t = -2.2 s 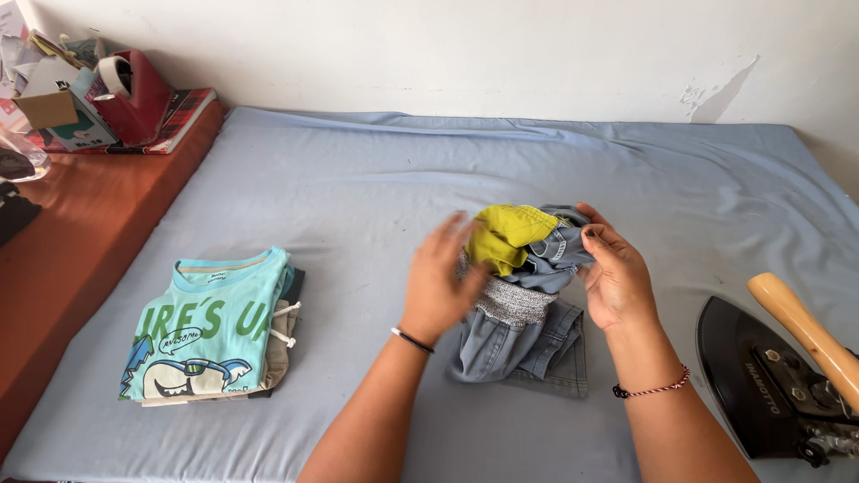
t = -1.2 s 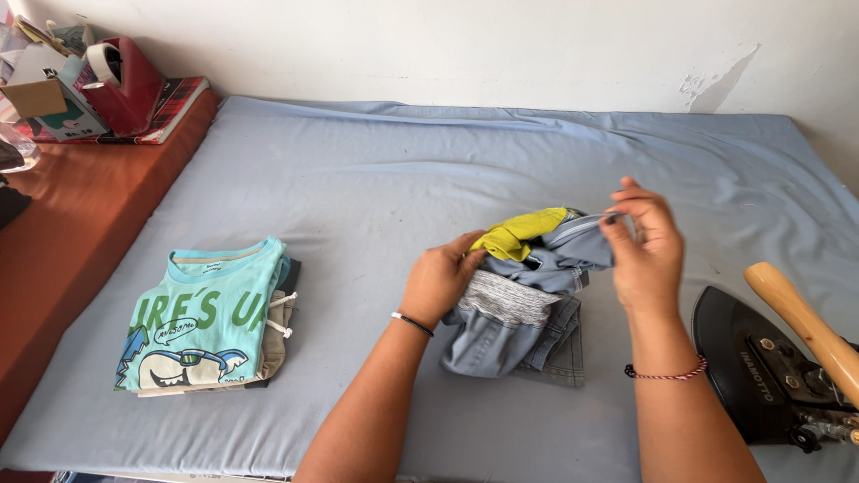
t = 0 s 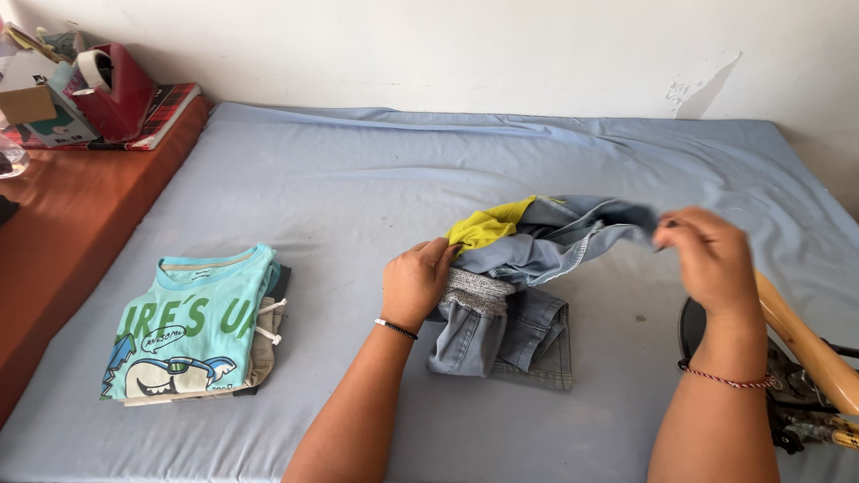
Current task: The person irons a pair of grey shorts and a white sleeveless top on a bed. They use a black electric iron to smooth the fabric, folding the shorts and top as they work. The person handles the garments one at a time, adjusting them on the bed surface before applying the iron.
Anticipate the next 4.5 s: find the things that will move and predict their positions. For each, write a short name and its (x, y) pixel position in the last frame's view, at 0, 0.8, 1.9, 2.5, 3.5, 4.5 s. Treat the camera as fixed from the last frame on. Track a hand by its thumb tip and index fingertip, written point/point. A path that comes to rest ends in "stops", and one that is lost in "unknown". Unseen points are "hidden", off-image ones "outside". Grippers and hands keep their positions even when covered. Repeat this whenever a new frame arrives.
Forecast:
grey shorts with yellow pocket lining: (517, 279) (523, 264) (517, 283) (514, 288) (512, 286) (582, 257)
left hand: (457, 247)/(446, 254) (455, 245)/(448, 246) (452, 248)/(447, 241) (453, 247)/(448, 242) (455, 247)/(452, 237) (522, 342)/(525, 250)
right hand: (664, 222)/(656, 240) (634, 207)/(643, 199) (628, 237)/(620, 249) (586, 292)/(581, 281) (542, 258)/(552, 217) (649, 214)/(660, 181)

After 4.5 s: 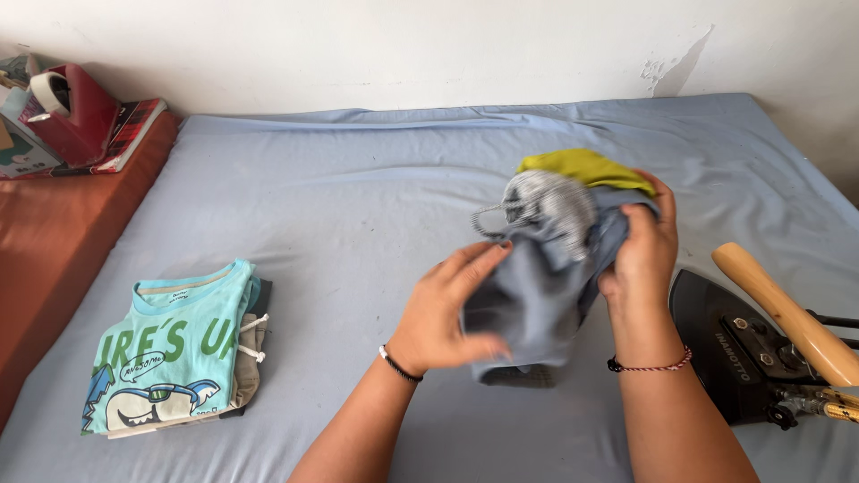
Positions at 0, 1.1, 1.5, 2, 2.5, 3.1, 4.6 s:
grey shorts with yellow pocket lining: (561, 255) (483, 289) (498, 283) (482, 287) (513, 293) (527, 302) (514, 301)
left hand: (505, 348)/(499, 254) (473, 295)/(449, 226) (425, 252)/(432, 231) (395, 252)/(409, 228) (495, 312)/(432, 230) (451, 305)/(479, 272) (422, 250)/(424, 234)
right hand: (626, 205)/(634, 172) (513, 261)/(499, 246) (538, 238)/(533, 224) (498, 273)/(497, 253) (540, 249)/(539, 256) (567, 246)/(560, 255) (557, 245)/(554, 242)

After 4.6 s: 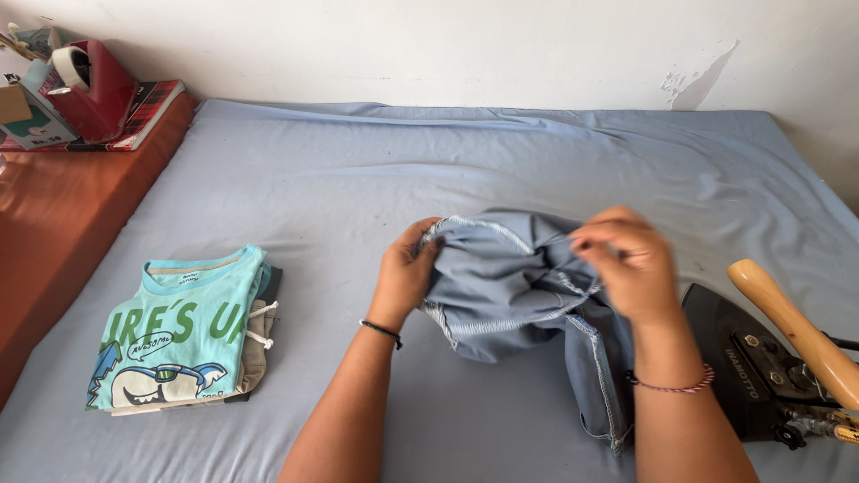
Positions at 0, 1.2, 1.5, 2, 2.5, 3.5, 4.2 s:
grey shorts with yellow pocket lining: (530, 295) (536, 298) (535, 303) (526, 289) (534, 297) (534, 277) (520, 288)
left hand: (440, 240)/(443, 224) (467, 257)/(466, 256) (486, 272)/(484, 268) (483, 263)/(462, 256) (468, 252)/(467, 248) (464, 259)/(450, 222) (506, 291)/(507, 251)
right hand: (579, 242)/(576, 238) (566, 232)/(569, 222) (530, 263)/(536, 257) (510, 277)/(517, 270) (574, 249)/(558, 236) (582, 230)/(571, 220) (522, 264)/(523, 255)

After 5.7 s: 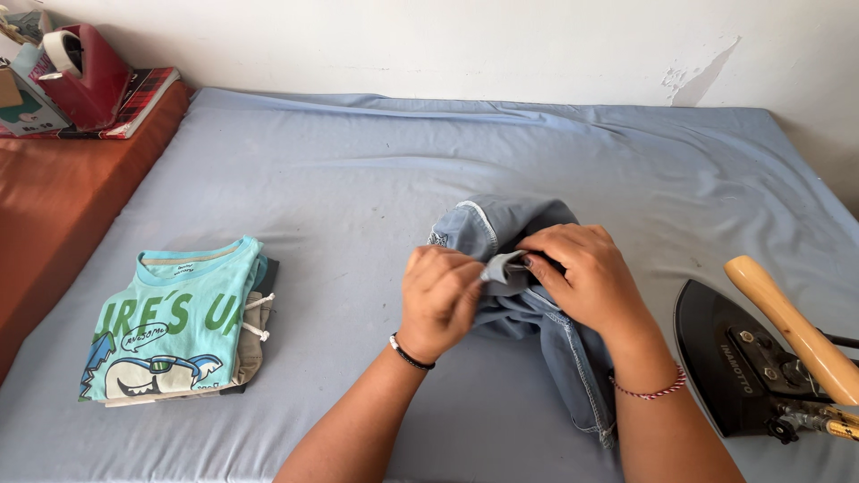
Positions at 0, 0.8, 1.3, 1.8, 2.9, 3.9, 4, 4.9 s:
grey shorts with yellow pocket lining: (523, 288) (529, 285) (521, 280) (527, 284) (510, 283) (506, 276) (512, 277) (529, 257)
left hand: (483, 277)/(482, 270) (459, 252)/(467, 247) (417, 242)/(438, 238) (459, 256)/(471, 247) (375, 217)/(378, 219) (485, 269)/(497, 268) (480, 265)/(485, 266) (439, 231)/(400, 203)
right hand: (527, 258)/(529, 248) (544, 257)/(545, 212) (588, 222)/(583, 229) (532, 253)/(526, 228) (625, 193)/(626, 199) (567, 225)/(567, 224) (583, 211)/(582, 210) (667, 191)/(687, 165)

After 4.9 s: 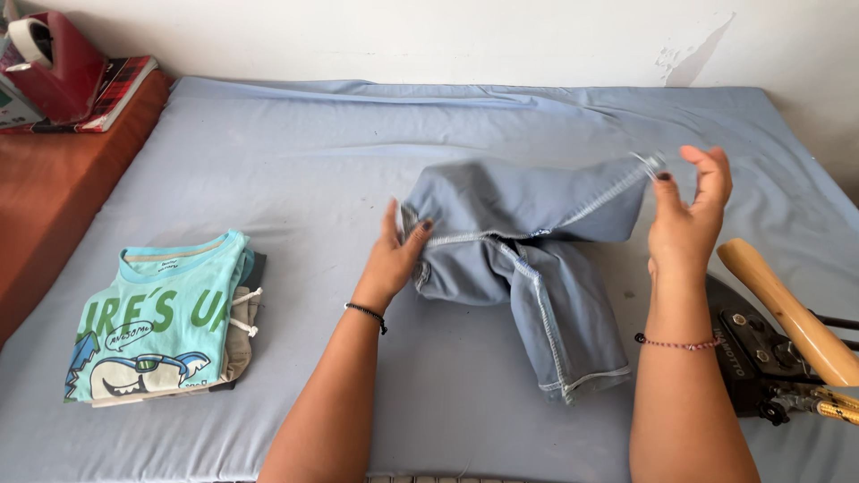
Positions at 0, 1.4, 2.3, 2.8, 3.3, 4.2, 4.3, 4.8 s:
grey shorts with yellow pocket lining: (521, 248) (503, 203) (528, 230) (616, 269) (537, 319) (510, 329) (516, 337) (516, 337)
left hand: (428, 222)/(388, 194) (467, 279)/(425, 179) (511, 282)/(517, 271) (511, 244)/(507, 220) (379, 250)/(378, 222) (389, 261)/(374, 249) (399, 266)/(372, 234) (459, 321)/(438, 256)
right hand: (660, 179)/(681, 152) (523, 233)/(529, 218) (580, 305)/(581, 289) (753, 274)/(777, 262) outside (603, 254)/(627, 243) (605, 246)/(630, 214) (504, 301)/(511, 245)

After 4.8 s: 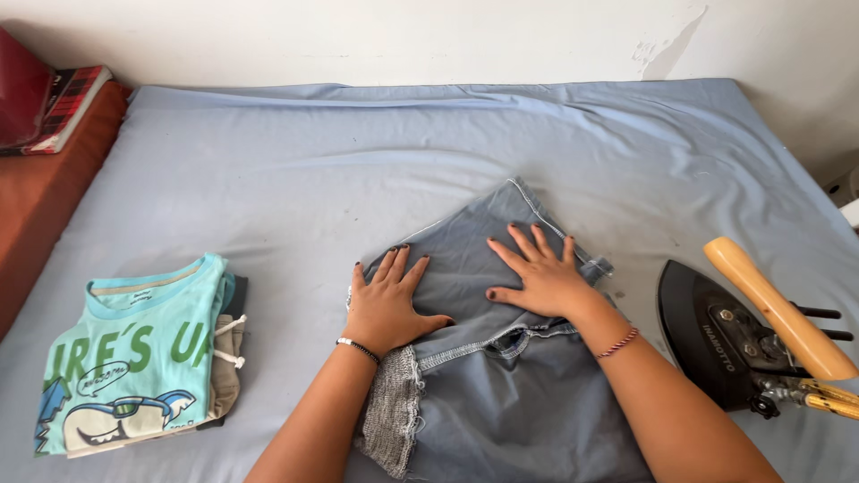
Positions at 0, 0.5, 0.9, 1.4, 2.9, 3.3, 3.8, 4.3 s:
black iron with wooden handle: (745, 329) (745, 329) (730, 319) (579, 259) (479, 246) (451, 258) (434, 265) (438, 279)
left hand: (448, 324)/(422, 258) (449, 324)/(434, 260) (449, 324)/(465, 299) (451, 324)/(466, 300) (443, 320)/(451, 284) (377, 263)/(370, 269) (377, 258)/(373, 262) (391, 258)/(382, 239)
right hand: (491, 299)/(494, 243) (711, 308)/(728, 265) (761, 322)/(783, 273) (617, 251)/(604, 208) (508, 233)/(485, 205) (486, 246)/(466, 210) (469, 251)/(451, 218) (481, 260)/(458, 224)

